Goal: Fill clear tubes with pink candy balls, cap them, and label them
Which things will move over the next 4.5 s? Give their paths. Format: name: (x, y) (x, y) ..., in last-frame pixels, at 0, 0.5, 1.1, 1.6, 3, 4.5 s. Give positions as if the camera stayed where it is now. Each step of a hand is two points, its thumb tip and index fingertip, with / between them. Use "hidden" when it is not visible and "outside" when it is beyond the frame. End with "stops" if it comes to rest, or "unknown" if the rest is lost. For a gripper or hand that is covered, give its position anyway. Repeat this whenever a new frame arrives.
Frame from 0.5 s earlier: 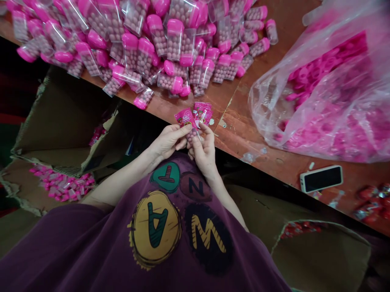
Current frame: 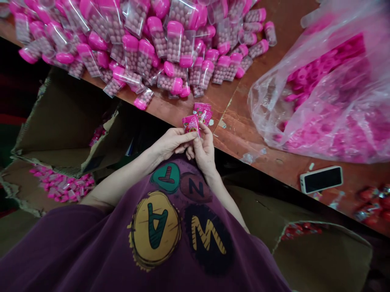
clear candy tube with pink cap: hidden hidden (187, 117) (233, 137) (220, 136) (211, 143)
left hand: (201, 132)/(191, 141) (100, 113)/(118, 116) (180, 114)/(181, 114) (200, 132)/(199, 130) (206, 124)/(197, 133) (200, 112)/(191, 128)
right hand: (194, 136)/(198, 124) (186, 105)/(184, 98) (191, 123)/(194, 107) (219, 128)/(219, 126) (208, 127)/(206, 129) (212, 136)/(206, 134)

